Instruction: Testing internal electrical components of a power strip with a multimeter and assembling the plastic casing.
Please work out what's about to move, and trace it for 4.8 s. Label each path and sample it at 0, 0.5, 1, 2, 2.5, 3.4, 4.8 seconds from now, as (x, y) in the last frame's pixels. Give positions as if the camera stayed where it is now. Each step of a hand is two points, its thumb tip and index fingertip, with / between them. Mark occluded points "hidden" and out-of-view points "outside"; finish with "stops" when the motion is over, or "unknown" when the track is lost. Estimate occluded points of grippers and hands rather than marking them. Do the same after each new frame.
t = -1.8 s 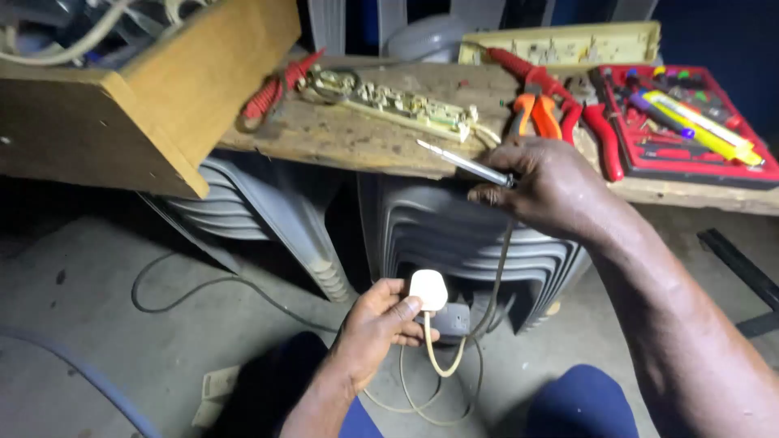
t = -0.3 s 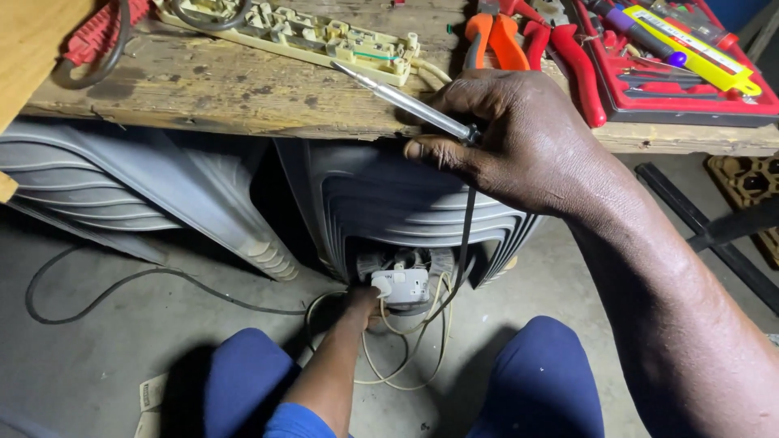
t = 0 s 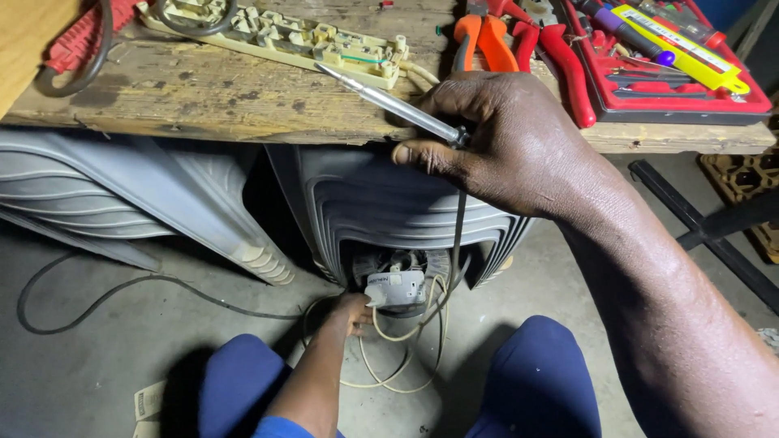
left hand: (369, 298)/(378, 303) (371, 295)/(373, 297) (372, 288)/(382, 282) (378, 293)/(385, 291) (377, 301)/(383, 287) (376, 304)/(379, 291) (391, 294)/(392, 291)

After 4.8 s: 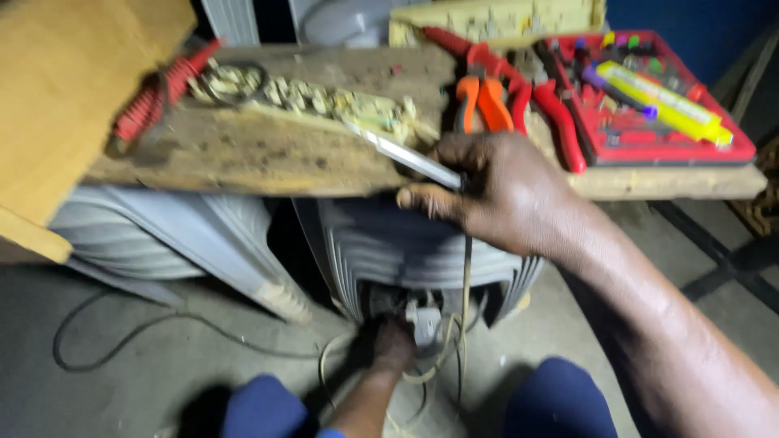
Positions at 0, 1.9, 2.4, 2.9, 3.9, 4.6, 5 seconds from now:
clear tester screwdriver: (404, 156) (411, 137) (425, 87) outside outside outside outside
plain red test probe: (161, 95) (161, 95) (161, 95) (161, 95) (192, 88) outside outside
red test probe with indicator display: (477, 55) (477, 55) (477, 55) (477, 55) (477, 55) (456, 9) outside
right hand: (406, 207)/(418, 193) (426, 187)/(436, 189) (429, 173)/(457, 189) (407, 152)/(439, 174) (416, 91)/(420, 106) (473, 39)/(474, 7) outside

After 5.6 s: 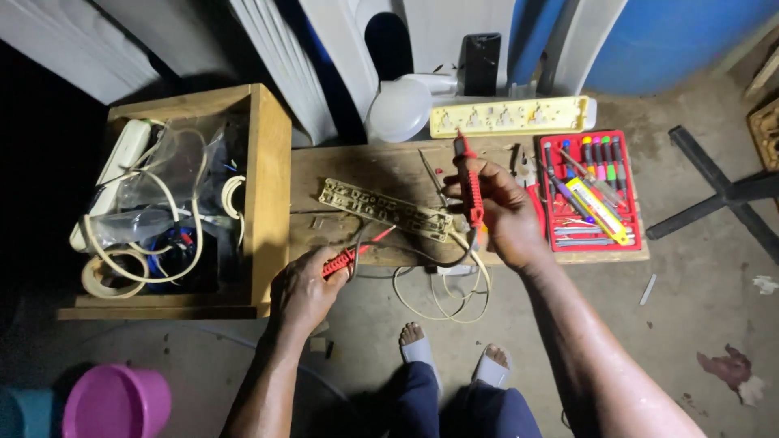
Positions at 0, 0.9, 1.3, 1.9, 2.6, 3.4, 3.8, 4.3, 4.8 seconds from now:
plain red test probe: (347, 257) (359, 252) (283, 224) (384, 262) (388, 254) (382, 250) (386, 242) (390, 237) (390, 236)
red test probe with indicator display: (470, 185) (440, 256) (468, 282) (440, 280) (444, 265) (435, 260) stops
left hand: (350, 270)/(338, 260) (362, 259)/(350, 273) (292, 233)/(277, 231) (377, 268)/(381, 294) (379, 263)/(380, 288) (375, 262)/(373, 247) (378, 255)/(377, 238) (381, 252)/(381, 235) (381, 249)/(381, 232)
right hand: (470, 201)/(468, 162) (442, 267)/(439, 260) (471, 293)/(464, 291) (438, 295)/(426, 304) (445, 280)/(433, 291) (433, 273)/(421, 284) stops

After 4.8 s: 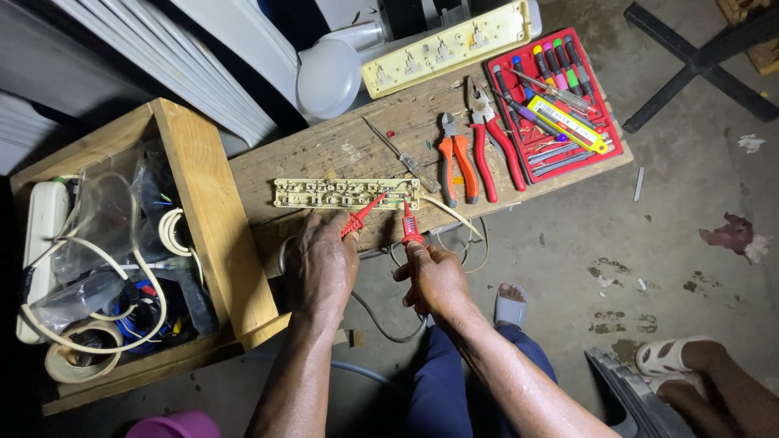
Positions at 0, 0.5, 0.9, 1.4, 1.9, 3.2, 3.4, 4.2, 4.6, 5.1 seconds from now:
plain red test probe: (354, 221) (355, 220) (354, 218) (356, 212) (357, 211) (360, 207) stops
red test probe with indicator display: (410, 230) (408, 234) (414, 239) (457, 211) (454, 210) (451, 202) (451, 203) (448, 203) (456, 199) (472, 149)
left hand: (352, 237)/(348, 219) (349, 235)/(347, 215) (349, 232)/(347, 212) (349, 231)/(350, 210) (350, 229)/(352, 209) (346, 221)/(353, 211) stops
right hand: (413, 248)/(402, 263) (407, 248)/(392, 266) (420, 258)/(415, 258) (475, 214)/(466, 206) (473, 212)/(464, 204) (473, 206)/(468, 201) (473, 206)/(468, 201) (471, 207)/(465, 204) (486, 215)/(475, 200) (491, 163)/(477, 139)

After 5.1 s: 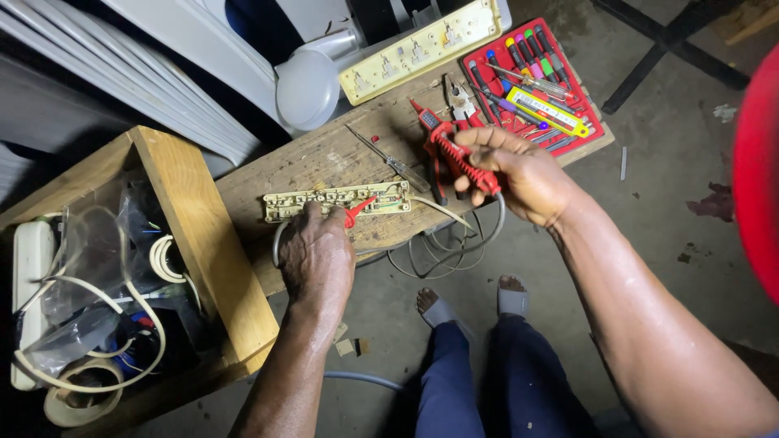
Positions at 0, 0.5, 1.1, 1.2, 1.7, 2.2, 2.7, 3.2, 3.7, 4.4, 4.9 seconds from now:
plain red test probe: (351, 215) (334, 247) (390, 301) (398, 293) (454, 265) (541, 281) (447, 257) (450, 262) (505, 234) (468, 226) (434, 227)
red test probe with indicator display: (454, 151) (415, 235) (341, 295) (348, 308) (327, 272) (259, 255) (353, 237) (342, 233) (338, 223) (343, 214) (344, 213)
left hand: (336, 229)/(342, 223) (323, 258)/(323, 245) (339, 328)/(370, 317) (357, 330)/(349, 336) (339, 286)/(330, 267) (250, 278)/(245, 250) (339, 249)/(338, 236) (333, 253)/(332, 227) (323, 242)/(325, 218) (326, 228)/(329, 207) (325, 228)/(329, 207)
right hand: (474, 163)/(458, 141) (424, 280)/(411, 265) (380, 342)/(363, 322) (390, 334)/(370, 302) (440, 290)/(426, 281) (548, 296)/(537, 289) (459, 271)/(451, 257) (465, 290)/(449, 243) (494, 237)/(497, 217) (456, 225)/(456, 204) (420, 226)/(428, 205)

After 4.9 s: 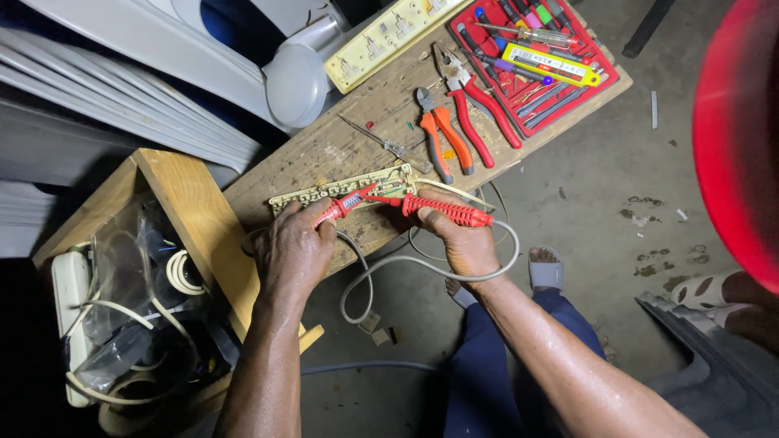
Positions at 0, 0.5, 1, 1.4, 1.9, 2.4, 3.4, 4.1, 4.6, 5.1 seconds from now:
plain red test probe: (436, 208) (482, 194) (479, 190) (476, 190) (479, 188) (477, 188) (478, 188) (482, 187) (482, 188) (459, 292)
red test probe with indicator display: (343, 206) (344, 204) (345, 202) (344, 203) (344, 202) (344, 202) (345, 201) (345, 203) (342, 200) (419, 291)
left hand: (325, 224)/(328, 202) (328, 223)/(330, 201) (326, 219)/(328, 199) (329, 220)/(332, 199) (326, 219)/(332, 198) (327, 219)/(332, 198) (326, 218)/(334, 201) (328, 221)/(333, 200) (339, 228)/(330, 209) (433, 319)/(427, 310)
right hand: (421, 209)/(427, 186) (471, 195)/(471, 174) (466, 190)/(464, 167) (465, 189)/(464, 165) (464, 186)/(461, 163) (466, 187)/(464, 165) (466, 188)/(464, 166) (471, 186)/(467, 171) (470, 188)/(471, 175) (449, 315)/(442, 283)

